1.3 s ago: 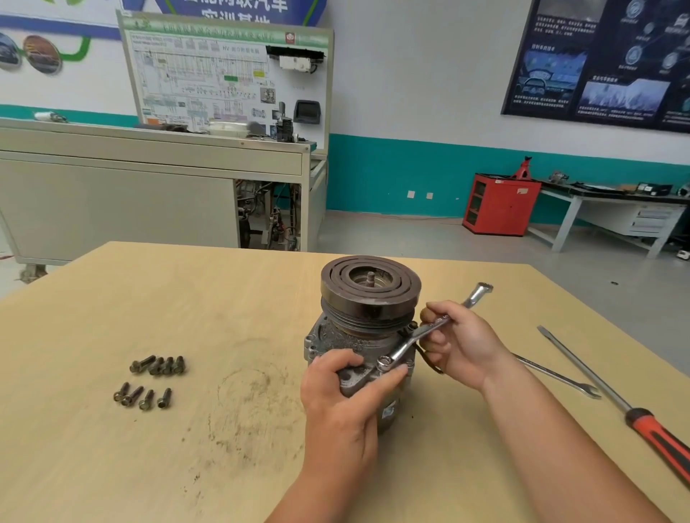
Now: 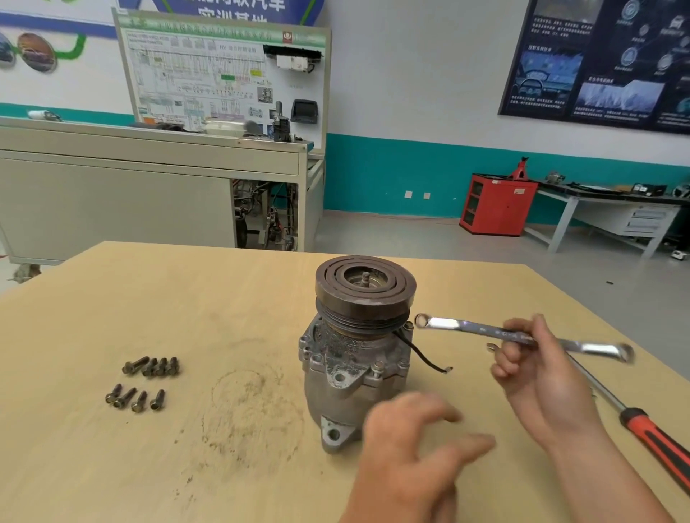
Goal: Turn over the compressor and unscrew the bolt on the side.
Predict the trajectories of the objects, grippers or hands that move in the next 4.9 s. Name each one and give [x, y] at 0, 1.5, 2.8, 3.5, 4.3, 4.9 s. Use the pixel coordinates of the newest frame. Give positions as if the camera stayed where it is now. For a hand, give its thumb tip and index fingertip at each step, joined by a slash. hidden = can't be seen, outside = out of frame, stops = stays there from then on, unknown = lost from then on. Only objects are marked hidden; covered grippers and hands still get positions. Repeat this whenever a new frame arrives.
offset ring wrench: [523, 338] hidden [441, 411] [441, 411] [479, 403] [465, 431]
dark steel bolt: [377, 372] [377, 359] [111, 425] [102, 427] [89, 429] [89, 429]
left hand: [436, 433]/[492, 429] [372, 360]/[376, 347] [102, 441]/[109, 428] [93, 418]/[120, 392] [512, 460]/[494, 435] [447, 467]/[454, 460]
right hand: [532, 316]/[504, 325] [376, 369]/[376, 364] [115, 417]/[104, 411] [111, 432]/[91, 414] [468, 377]/[462, 345] [429, 423]/[427, 378]

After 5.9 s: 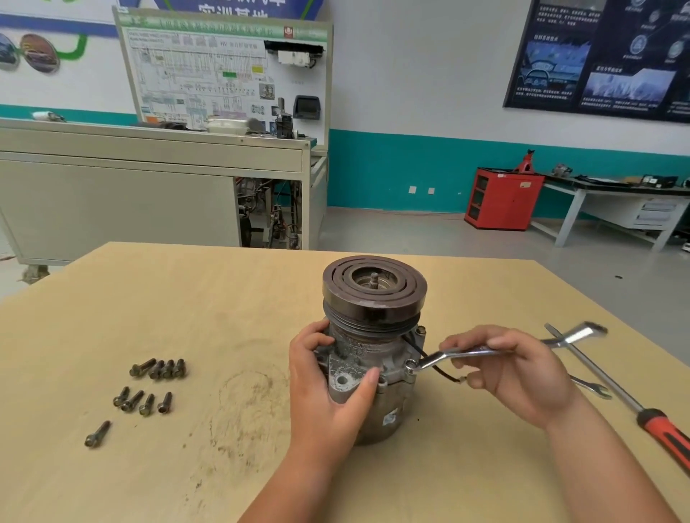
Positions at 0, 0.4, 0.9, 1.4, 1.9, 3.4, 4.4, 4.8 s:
offset ring wrench: [505, 348] [540, 414] [541, 387] [543, 357] [521, 421] [498, 437] [502, 439] [495, 338]
left hand: [374, 369]/[335, 337] [375, 375]/[360, 359] [386, 385]/[410, 359] [372, 378]/[364, 334] [376, 385]/[312, 324] [365, 384]/[306, 327] [365, 382]/[310, 326] [365, 383]/[313, 328]
right hand: [485, 335]/[455, 347] [490, 408]/[477, 351] [478, 353]/[448, 365] [525, 330]/[490, 345] [480, 387]/[451, 373] [467, 434]/[432, 411] [487, 435]/[448, 398] [471, 353]/[449, 356]

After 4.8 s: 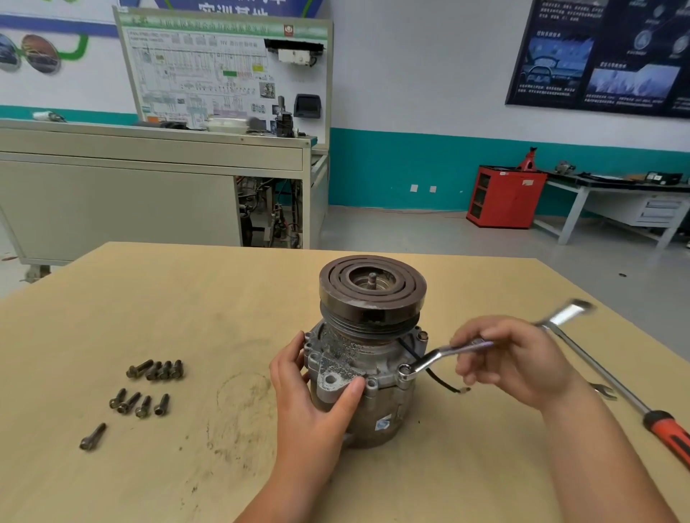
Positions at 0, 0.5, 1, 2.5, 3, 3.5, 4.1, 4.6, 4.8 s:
offset ring wrench: [496, 340] [526, 434] [533, 371] [544, 369] [541, 421] [546, 376] [543, 406] [555, 387] [517, 441]
right hand: [471, 355]/[448, 358] [495, 431]/[462, 395] [492, 376]/[448, 367] [531, 366]/[474, 347] [494, 409]/[443, 391] [540, 378]/[485, 353] [489, 379]/[449, 383] [549, 374]/[500, 355] [487, 424]/[461, 393]

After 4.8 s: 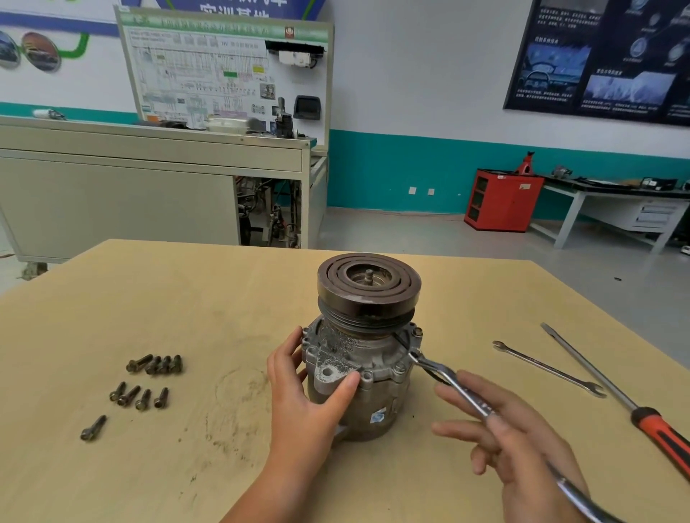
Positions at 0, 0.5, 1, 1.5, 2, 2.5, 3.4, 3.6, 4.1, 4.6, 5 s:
offset ring wrench: [507, 430] [519, 372] [522, 334] [523, 426] [468, 325] [513, 448] [540, 401] [501, 439] [475, 325] [531, 440] [529, 387]
right hand: [478, 415]/[454, 385] [484, 362]/[449, 369] [510, 320]/[469, 324] [477, 394]/[439, 392] [455, 316]/[445, 334] [459, 402]/[439, 389] [509, 379]/[476, 361] [452, 414]/[439, 389] [468, 330]/[442, 345] [494, 421]/[451, 388] [487, 378]/[443, 366]

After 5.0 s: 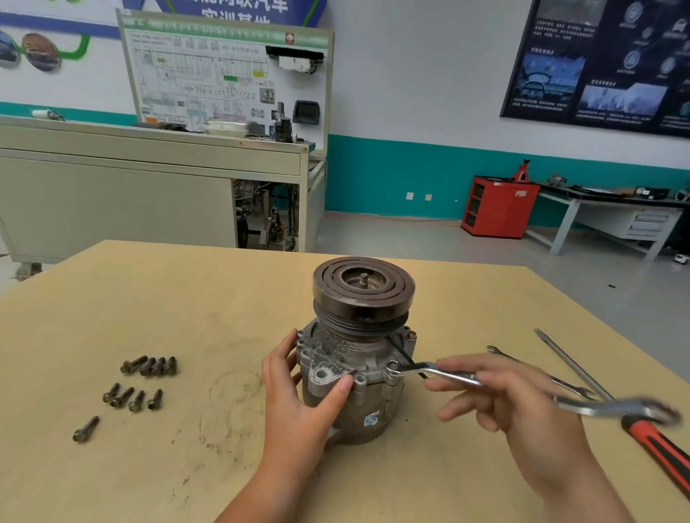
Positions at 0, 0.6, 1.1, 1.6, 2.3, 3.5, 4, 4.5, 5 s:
offset ring wrench: [517, 390] [542, 403] [496, 421] [485, 327] [466, 432] [500, 419] [466, 429] [474, 327] [474, 435]
right hand: [477, 381]/[435, 369] [508, 375]/[472, 362] [464, 401]/[425, 405] [481, 326]/[451, 330] [446, 430]/[413, 397] [467, 416]/[445, 392] [426, 412]/[405, 404] [470, 320]/[453, 332] [436, 417]/[416, 405]

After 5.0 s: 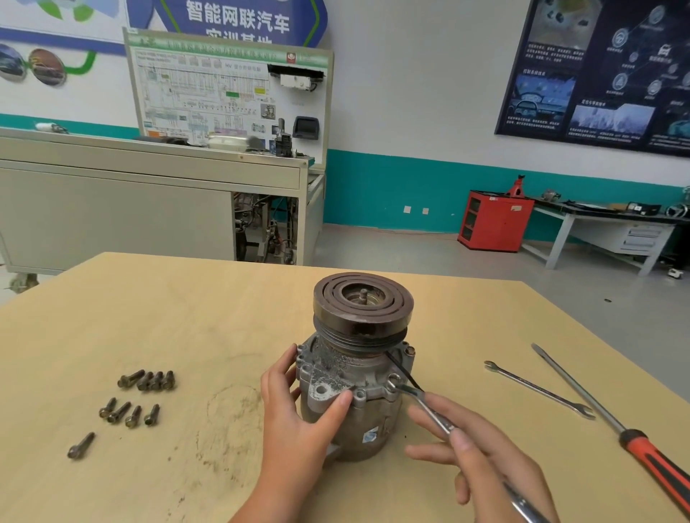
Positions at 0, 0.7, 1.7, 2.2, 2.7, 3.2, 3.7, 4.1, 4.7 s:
offset ring wrench: [474, 452] [538, 370] [468, 366] [441, 461] [456, 344] [434, 452] [470, 358] [458, 446] [457, 359]
left hand: [350, 398]/[305, 346] [350, 402]/[304, 345] [333, 389]/[302, 337] [362, 402]/[365, 375] [365, 401]/[372, 368] [374, 404]/[362, 359] [372, 403]/[368, 364] [371, 403]/[363, 358] [370, 404]/[378, 379]
right hand: [436, 434]/[417, 422] [531, 357]/[490, 345] [456, 353]/[429, 367] [419, 477]/[389, 430] [442, 322]/[439, 337] [402, 482]/[396, 440] [454, 345]/[439, 350] [457, 470]/[408, 415] [428, 347]/[414, 356]

